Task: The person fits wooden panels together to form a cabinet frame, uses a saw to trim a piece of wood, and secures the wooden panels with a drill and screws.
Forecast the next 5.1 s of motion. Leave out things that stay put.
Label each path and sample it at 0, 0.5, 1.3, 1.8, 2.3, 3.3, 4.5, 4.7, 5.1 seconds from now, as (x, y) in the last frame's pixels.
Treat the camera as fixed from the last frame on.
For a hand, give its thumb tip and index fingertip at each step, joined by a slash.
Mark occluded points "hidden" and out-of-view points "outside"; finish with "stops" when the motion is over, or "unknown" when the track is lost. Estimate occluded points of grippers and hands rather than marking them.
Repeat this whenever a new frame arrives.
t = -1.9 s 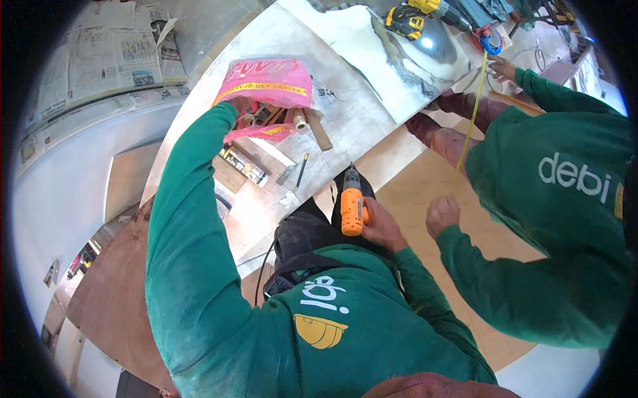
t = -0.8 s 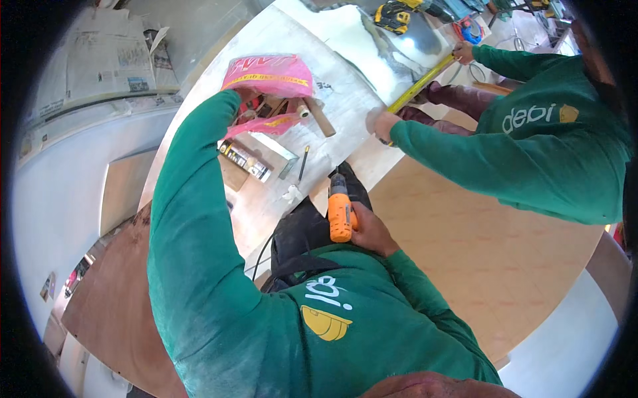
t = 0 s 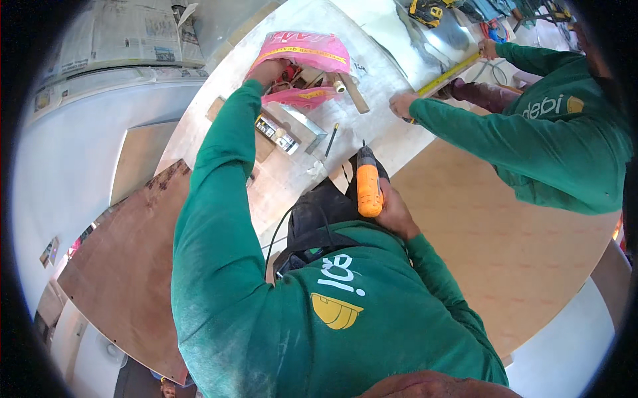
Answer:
orange cordless drill: (369, 185) (374, 191) (365, 165) (272, 178) (271, 219) (328, 224) (304, 238) (294, 241) (294, 251)
countersink drill bit with orange collar: hidden hidden hidden hidden hidden hidden (195, 271) (180, 286) (189, 301)
metal screwdriver bit: (364, 142) (352, 153) (299, 147) hidden hidden hidden hidden hidden hidden
left hand: (289, 67)/(288, 66) (305, 65)/(304, 57) (256, 133)/(279, 132) (182, 179)/(204, 187) (189, 206)/(202, 220) (279, 172)/(282, 173) (180, 273)/(190, 267) (161, 286)/(173, 284) (169, 300)/(187, 297)
right hand: (362, 205)/(368, 187) (366, 211)/(371, 194) (350, 191)/(343, 180) (263, 204)/(263, 196) (271, 234)/(257, 224) (317, 242)/(315, 226) (297, 253)/(284, 244) (292, 262)/(283, 255) (285, 275)/(269, 258)

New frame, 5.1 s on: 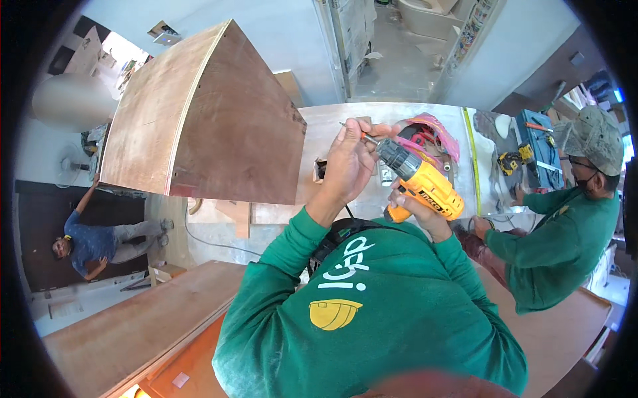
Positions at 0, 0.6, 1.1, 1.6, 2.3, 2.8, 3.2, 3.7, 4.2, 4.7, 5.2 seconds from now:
orange cordless drill: (425, 183) (426, 181) (431, 181) (425, 199) (422, 202) (423, 179) (420, 196) (419, 204) (412, 216) (412, 214) (401, 198)
countersink drill bit with orange collar: (363, 134) (365, 134) (371, 132) (372, 134) (371, 135) (371, 130) (381, 131) (383, 134) (387, 138) (389, 142) hidden
left hand: (350, 120)/(370, 130) (352, 119)/(367, 126) (359, 115)/(374, 124) (358, 116)/(374, 130) (351, 116)/(372, 129) (354, 112)/(372, 122) (364, 109)/(382, 121) (367, 110)/(388, 123) (372, 114)/(393, 130) (376, 115)/(396, 134) (365, 126)/(376, 140)
right hand: (398, 200)/(395, 185) (404, 194)/(410, 175) (409, 192)/(413, 177) (397, 204)/(399, 192) (396, 202)/(404, 187) (398, 190)/(405, 177) (390, 204)/(396, 189) (394, 202)/(397, 193) (391, 209)/(396, 201) (392, 207)/(395, 199) (386, 202)/(402, 182)

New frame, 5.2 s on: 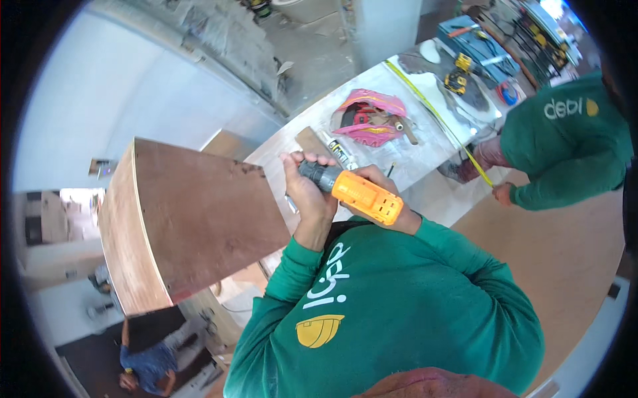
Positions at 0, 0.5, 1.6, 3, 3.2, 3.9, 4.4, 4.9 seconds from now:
orange cordless drill: (359, 194) (353, 200) (355, 204) (361, 202) (360, 199) (360, 203) stops
left hand: (284, 156)/(301, 160) (288, 151)/(305, 159) (301, 137)/(318, 150) (308, 142)/(326, 145) (306, 138)/(324, 144) (333, 137)/(337, 152) (343, 142)/(336, 149) (341, 139)/(335, 147)
right hand: (348, 206)/(350, 179) (346, 213)/(348, 193) (348, 209)/(354, 190) (352, 198)/(348, 182) (347, 205)/(349, 185) (351, 206)/(353, 185) stops

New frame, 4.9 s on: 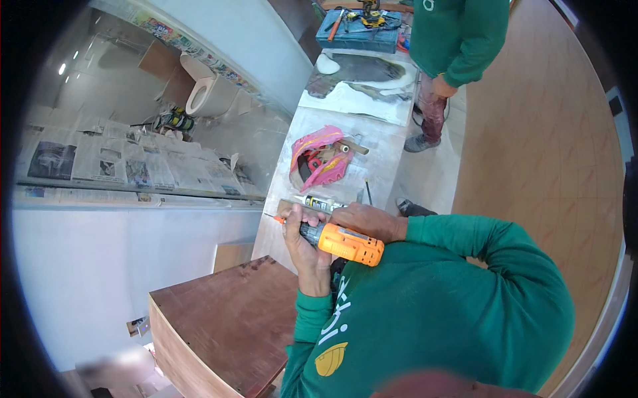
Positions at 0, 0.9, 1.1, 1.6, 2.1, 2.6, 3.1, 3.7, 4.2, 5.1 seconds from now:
orange cordless drill: (345, 243) (378, 253) (382, 256) (377, 268) (355, 280) (357, 280) (363, 278) (370, 272) (374, 271) (367, 268)
countersink drill bit with orange collar: (278, 219) (317, 225) (323, 231) (319, 251) (297, 256) (300, 249) (306, 250) (312, 244) (317, 244) (310, 232)
left hand: (294, 207)/(294, 216) (333, 212)/(337, 221) (340, 219)/(343, 229) (331, 238)/(335, 248) (311, 248)/(316, 257) (317, 244)/(319, 254) (325, 244)/(326, 254) (330, 239)/(332, 250) (333, 234)/(338, 245) (325, 231)/(334, 245)
right hand: (341, 241)/(336, 229) (376, 261)/(369, 243) (379, 262)/(373, 248) (376, 273)/(370, 262) (353, 288)/(348, 272) (353, 291)/(348, 271) (360, 288)/(354, 269) (367, 278)/(360, 261) (369, 276)/(368, 263) (361, 266)/(357, 249)

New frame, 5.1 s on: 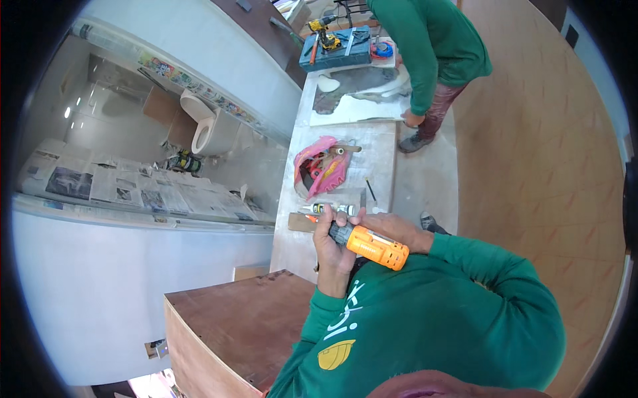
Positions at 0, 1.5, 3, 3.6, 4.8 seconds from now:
orange cordless drill: (372, 246) (372, 245) (428, 220) (401, 280) (416, 243)
left hand: (322, 207)/(332, 220) (337, 206)/(338, 217) outside (247, 376)/(226, 370) (262, 383)/(232, 376)
right hand: (365, 244)/(359, 229) (372, 238)/(371, 227) (434, 226)/(429, 215) (409, 285)/(410, 274) (423, 254)/(429, 246)

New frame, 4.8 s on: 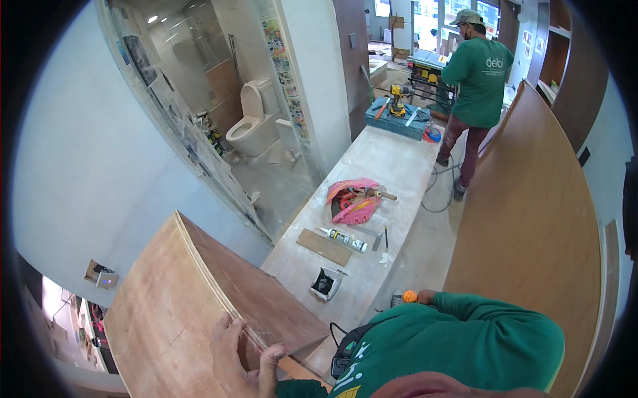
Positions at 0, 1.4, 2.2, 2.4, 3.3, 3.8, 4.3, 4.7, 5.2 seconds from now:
orange cordless drill: (407, 297) (406, 288) (405, 295) (402, 295) (405, 297) (402, 259) (367, 242) (333, 266) (321, 279)
countersink drill bit with orange collar: hidden hidden hidden hidden hidden hidden (325, 266) (281, 321) (276, 338)
left hand: (275, 346)/(238, 324) (266, 346)/(230, 322) (280, 346)/(234, 323) (279, 348)/(236, 322) (288, 343)/(248, 322) (257, 350)/(234, 351) (287, 354)/(267, 364) (280, 346)/(264, 357) (272, 351)/(265, 360)
right hand: (411, 307)/(416, 303) (410, 299)/(416, 295) (409, 305)/(416, 300) (407, 307)/(413, 303) (410, 308)/(420, 304) (403, 269)/(404, 263) (375, 258)/(366, 255) (347, 290)/(332, 292) (339, 300)/(322, 303)

